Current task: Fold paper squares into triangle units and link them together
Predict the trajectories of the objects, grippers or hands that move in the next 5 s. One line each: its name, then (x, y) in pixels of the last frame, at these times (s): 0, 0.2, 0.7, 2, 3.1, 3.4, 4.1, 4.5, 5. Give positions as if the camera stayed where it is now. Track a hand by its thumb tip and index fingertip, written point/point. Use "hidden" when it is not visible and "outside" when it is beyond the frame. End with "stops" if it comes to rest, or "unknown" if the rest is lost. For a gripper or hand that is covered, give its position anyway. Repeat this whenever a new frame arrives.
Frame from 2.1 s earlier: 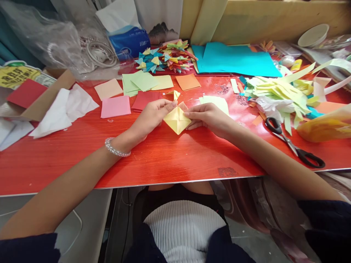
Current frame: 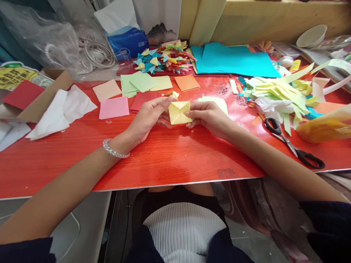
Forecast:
yellow folded origami paper: (180, 113) (180, 115) (182, 113) (182, 110) (181, 117) (178, 128) (181, 121) (184, 128) (179, 116)
left hand: (175, 98)/(180, 103) (181, 109)/(177, 113) (182, 112)/(180, 114) (176, 112)/(178, 113) (184, 117)/(180, 117) (184, 118)/(176, 122) (185, 119)/(178, 120) (186, 124)/(181, 127) (180, 109)/(176, 114)
right hand: (185, 116)/(184, 116) (185, 114)/(182, 114) (184, 115)/(186, 117) (183, 115)/(185, 116) (181, 116)/(183, 120) (178, 126)/(183, 130) (182, 109)/(183, 121) (182, 113)/(185, 120) (181, 116)/(183, 119)

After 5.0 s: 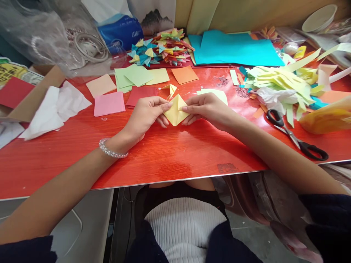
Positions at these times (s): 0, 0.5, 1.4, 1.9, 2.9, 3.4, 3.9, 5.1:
yellow folded origami paper: (177, 110) (180, 105) (179, 102) (180, 102) (173, 115) (175, 109) (170, 115) (173, 94)
left hand: (177, 103)/(174, 108) (183, 106)/(182, 108) (177, 102)/(177, 106) (174, 104)/(178, 97) (176, 105)/(183, 90) (177, 105)/(175, 103) (175, 105)/(170, 111) (175, 91)/(170, 101)
right hand: (179, 109)/(180, 113) (183, 103)/(185, 108) (183, 103)/(180, 106) (186, 102)/(180, 96) (175, 118)/(179, 120) (173, 116)/(173, 117) (174, 109)/(177, 120) (174, 93)/(178, 101)

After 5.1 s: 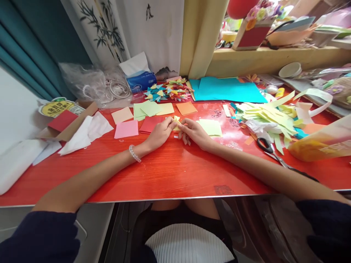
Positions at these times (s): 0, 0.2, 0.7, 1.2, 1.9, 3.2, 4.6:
left hand: (178, 123)/(175, 129) (179, 124)/(176, 130) (177, 127)/(174, 128) (175, 128)/(178, 120) (175, 127)/(176, 125) (175, 130)/(179, 127) (177, 131)/(171, 127)

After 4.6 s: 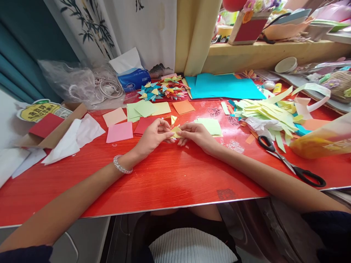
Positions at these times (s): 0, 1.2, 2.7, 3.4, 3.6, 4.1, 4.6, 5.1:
left hand: (176, 133)/(169, 128) (178, 135)/(170, 141) (177, 135)/(182, 128) (176, 132)/(175, 137) (177, 133)/(176, 137) (178, 137)/(172, 141) (180, 137)/(175, 138) (177, 132)/(173, 135)
right hand: (175, 132)/(177, 135) (178, 127)/(180, 138) (177, 138)/(170, 139) (176, 137)/(175, 144) (176, 138)/(178, 147) (176, 143)/(176, 149) (176, 142)/(178, 149) (175, 136)/(181, 146)

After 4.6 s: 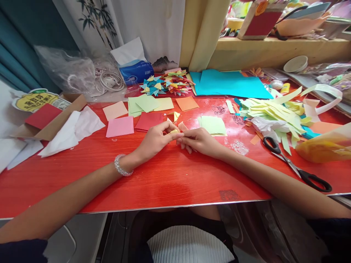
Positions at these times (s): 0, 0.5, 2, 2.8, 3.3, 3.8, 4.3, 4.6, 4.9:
yellow folded origami paper: (175, 132) (177, 126) (176, 129) (177, 130) (177, 130) (176, 130) (178, 129) (179, 130) (168, 121)
left hand: (184, 134)/(178, 136) (180, 129)/(176, 132) (179, 128)/(177, 132) (178, 127)/(177, 132) (178, 128)/(177, 132) (178, 127)/(177, 131) (180, 130)/(178, 128) (182, 133)/(180, 131) (169, 117)/(167, 120)
right hand: (179, 139)/(181, 146) (179, 133)/(184, 143) (180, 134)/(186, 132) (181, 133)/(186, 131) (182, 133)/(185, 131) (184, 131)/(185, 133) (184, 130)/(183, 135) (183, 131)/(183, 132) (183, 128)/(183, 131)

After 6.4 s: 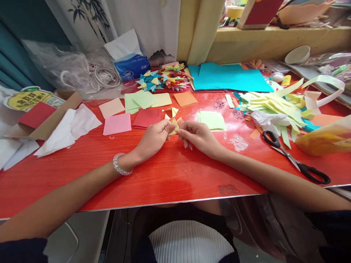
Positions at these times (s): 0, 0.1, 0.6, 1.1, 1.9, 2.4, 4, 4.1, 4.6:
yellow folded origami paper: (174, 127) (174, 125) (177, 124) (176, 126) (179, 126) (193, 108) (182, 112) (182, 112) hidden
pale green paper square: (212, 120) (212, 120) (212, 120) (212, 120) (212, 120) (212, 120) (219, 98) (205, 108) (191, 115)
left hand: (176, 123)/(169, 135) (176, 121)/(171, 134) (175, 123)/(172, 135) (179, 127)/(173, 136) (177, 123)/(170, 133) (168, 112)/(168, 125) (175, 124)/(174, 120) (177, 129)/(179, 114) (177, 125)/(176, 126)
right hand: (177, 131)/(182, 138) (178, 127)/(183, 136) (177, 127)/(181, 134) (176, 132)/(182, 141) (178, 128)/(184, 137) (191, 108)/(197, 119) (225, 88)/(223, 96) (209, 98)/(207, 103) (194, 107)/(190, 115)

